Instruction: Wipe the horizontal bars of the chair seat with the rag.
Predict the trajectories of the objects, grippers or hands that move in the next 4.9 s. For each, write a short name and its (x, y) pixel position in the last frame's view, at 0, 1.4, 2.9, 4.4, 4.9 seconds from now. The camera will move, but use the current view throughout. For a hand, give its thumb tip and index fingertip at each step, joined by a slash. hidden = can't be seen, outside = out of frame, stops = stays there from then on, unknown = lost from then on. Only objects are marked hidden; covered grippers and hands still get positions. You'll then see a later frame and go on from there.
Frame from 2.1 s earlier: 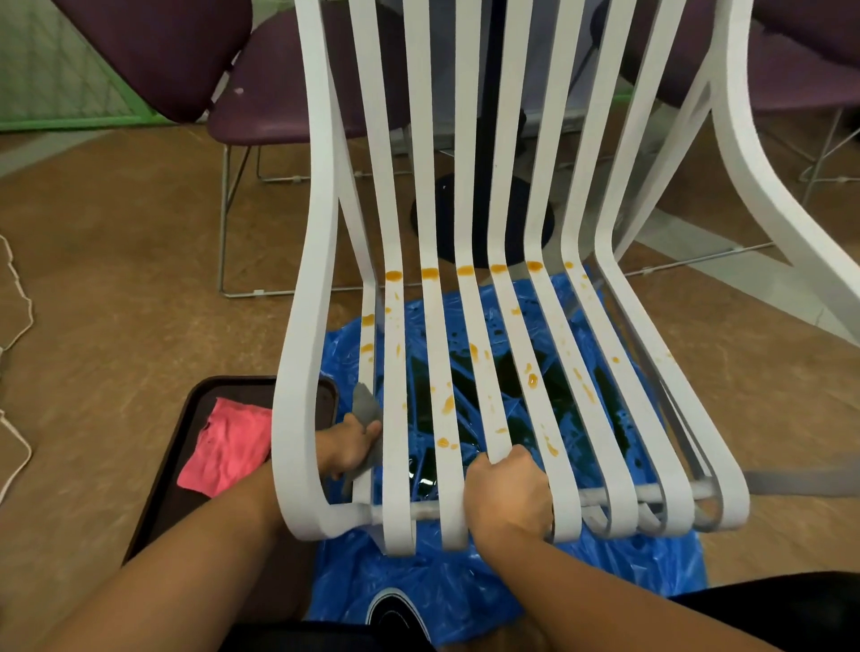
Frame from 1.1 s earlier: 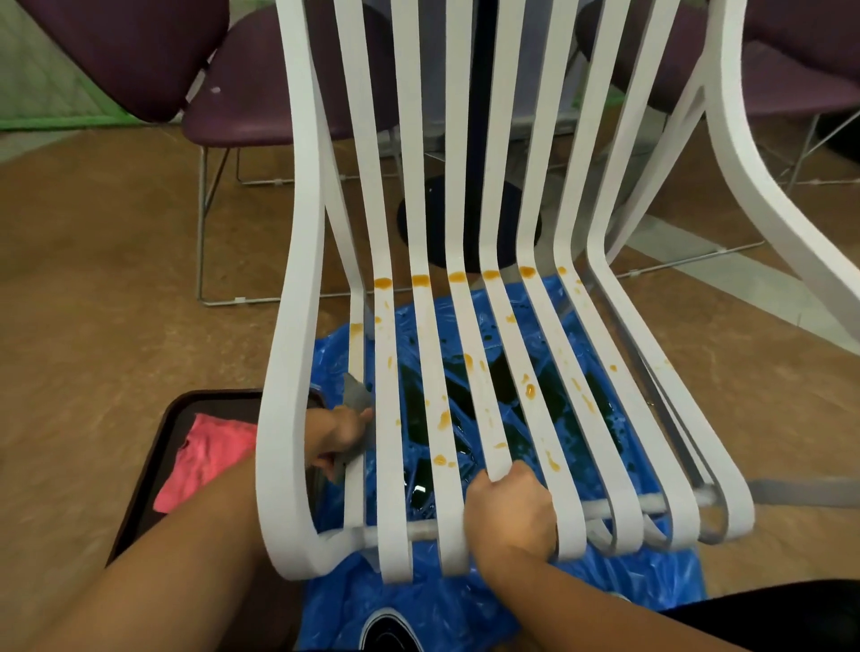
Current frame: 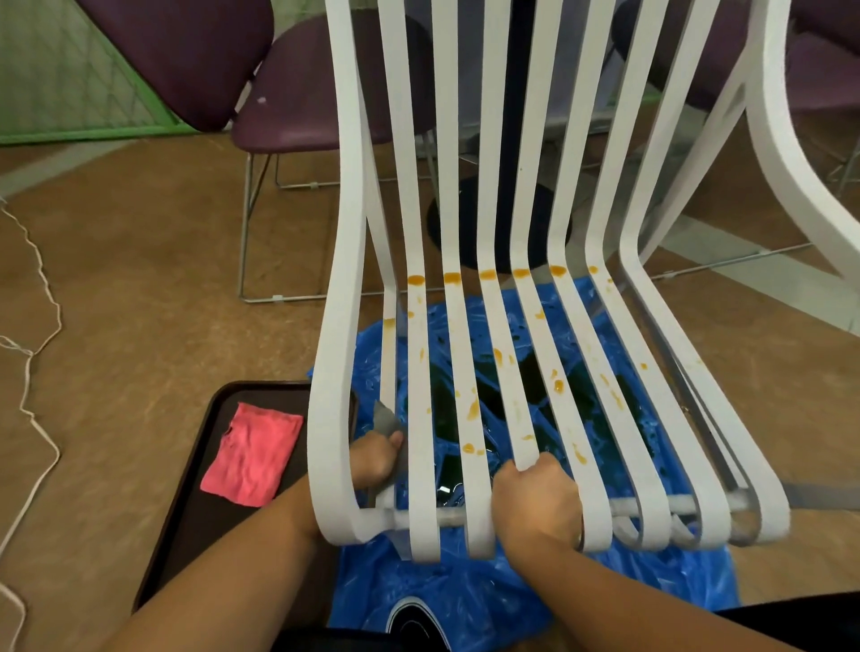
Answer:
gray rag: (384, 423) (388, 289) (388, 409) (385, 394) (388, 356)
left hand: (399, 431)/(391, 459) (398, 296)/(380, 298) (392, 431)/(383, 441) (395, 405)/(377, 415) unknown

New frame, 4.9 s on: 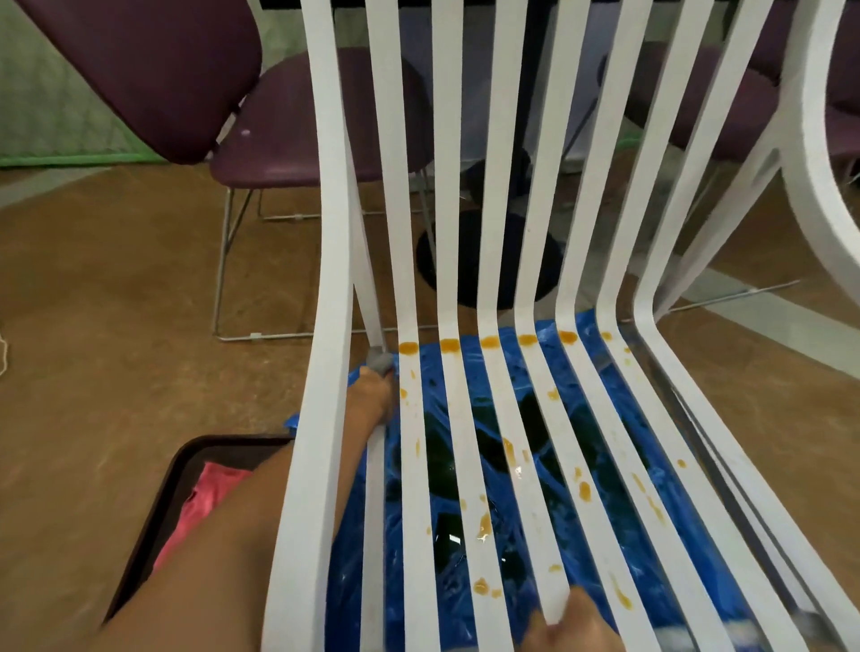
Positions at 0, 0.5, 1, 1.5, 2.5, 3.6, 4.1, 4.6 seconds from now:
gray rag: (379, 412) (382, 372) (377, 493) (371, 527) (374, 411) (377, 390) (373, 454) (369, 525)

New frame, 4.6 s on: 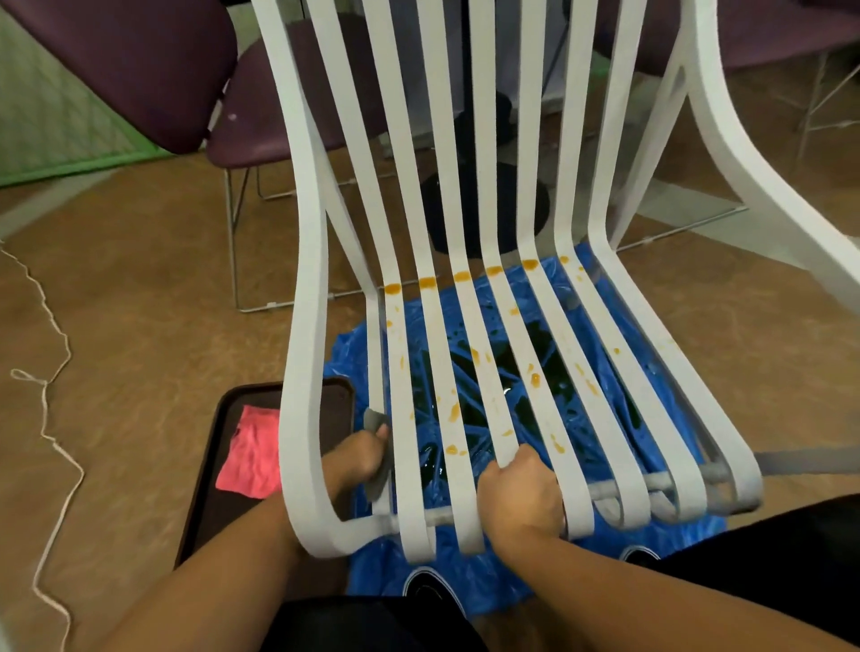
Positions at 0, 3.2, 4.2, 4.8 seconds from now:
gray rag: (376, 433) (373, 440) (371, 285) (375, 319)
left hand: (393, 413)/(380, 451) (382, 437)/(359, 445) (383, 290)/(368, 291) (383, 323)/(375, 331)
right hand: (497, 457)/(502, 468) (498, 458)/(501, 464) (495, 432)/(505, 435) (496, 451)/(498, 457)

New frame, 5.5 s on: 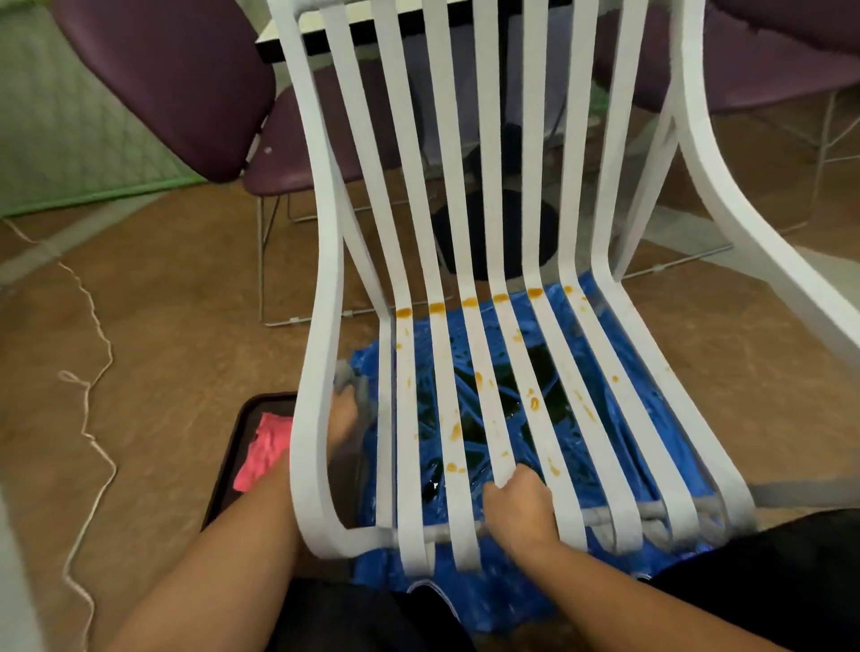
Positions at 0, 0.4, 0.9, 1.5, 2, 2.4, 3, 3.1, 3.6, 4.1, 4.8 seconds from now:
gray rag: (347, 383) (137, 309) (478, 395) (481, 425) (477, 398) (455, 416) (410, 425) (406, 425) (405, 400) (402, 386) (400, 358)
left hand: (338, 386)/(342, 395) (89, 311)/(105, 285) (491, 355)/(472, 345) (437, 385)/(477, 385) (426, 370)/(447, 358) (425, 399)/(431, 394) (426, 446)/(392, 434) (423, 425)/(395, 430) (401, 406)/(400, 425) (399, 395)/(401, 416) (400, 376)/(395, 385)
right hand: (491, 484)/(496, 489) (489, 483)/(496, 450) (548, 357)/(488, 379) (499, 393)/(480, 412) (527, 373)/(516, 359) (492, 429)/(492, 414) (493, 477)/(501, 447) (495, 489)/(496, 474) (484, 458)/(493, 448) (495, 470)/(498, 454) (493, 470)/(497, 451)

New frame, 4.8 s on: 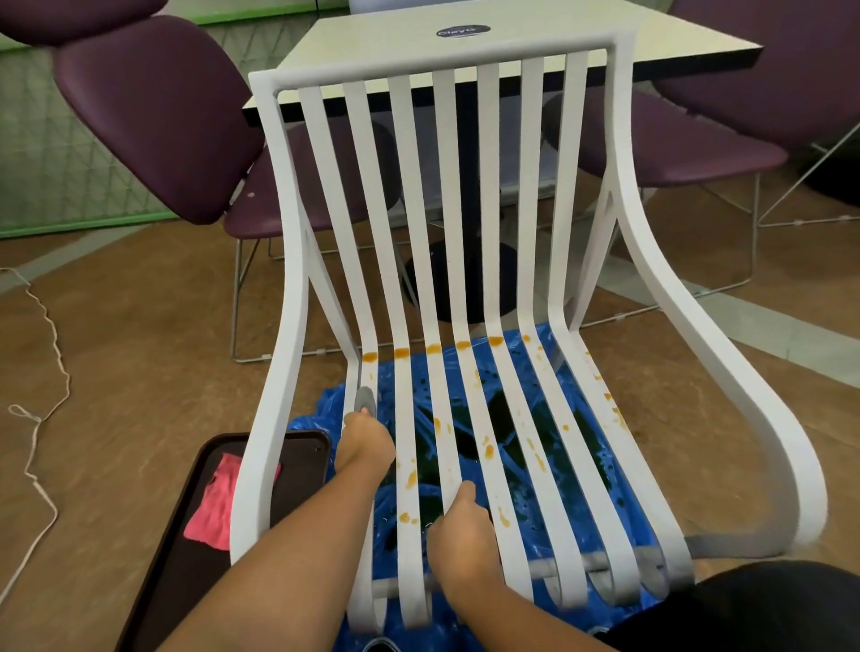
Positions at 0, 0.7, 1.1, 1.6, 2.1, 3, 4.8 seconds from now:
gray rag: (364, 402) (360, 489) (362, 439) (367, 374) (368, 342) (367, 450) (369, 347)
left hand: (364, 420)/(358, 428) (354, 503)/(357, 525) (361, 448)/(359, 470) (367, 395)/(356, 389) (369, 352)/(362, 361) (373, 484)/(366, 468) (379, 360)/(363, 371)
right hand: (449, 517)/(453, 498) (452, 522)/(453, 503) (446, 521)/(449, 505) (445, 515)/(454, 493) (448, 508)/(464, 480) (449, 518)/(449, 503) (448, 510)/(456, 489)

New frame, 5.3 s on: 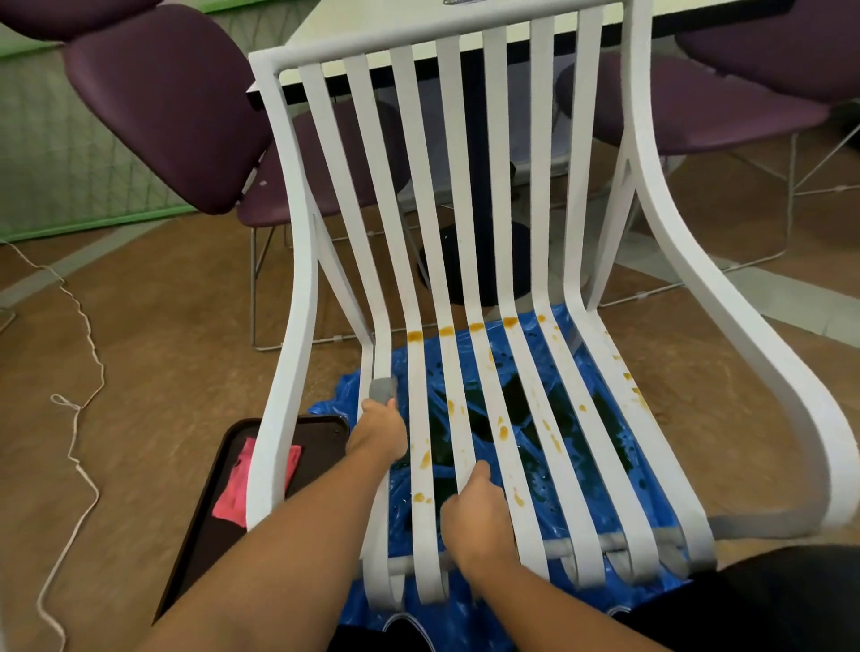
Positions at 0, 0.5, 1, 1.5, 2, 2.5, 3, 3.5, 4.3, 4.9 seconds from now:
gray rag: (383, 391) (378, 478) (380, 445) (384, 350) (382, 328) (382, 385) (357, 460) (424, 457) (412, 451) (408, 498)
left hand: (381, 412)/(374, 384) (380, 488)/(377, 512) (389, 460)/(374, 472) (384, 362)/(371, 368) (385, 343)/(375, 344) (385, 403)/(372, 392) (355, 468)/(373, 490) (426, 470)/(422, 472) (421, 459)/(411, 459) (412, 503)/(423, 527)

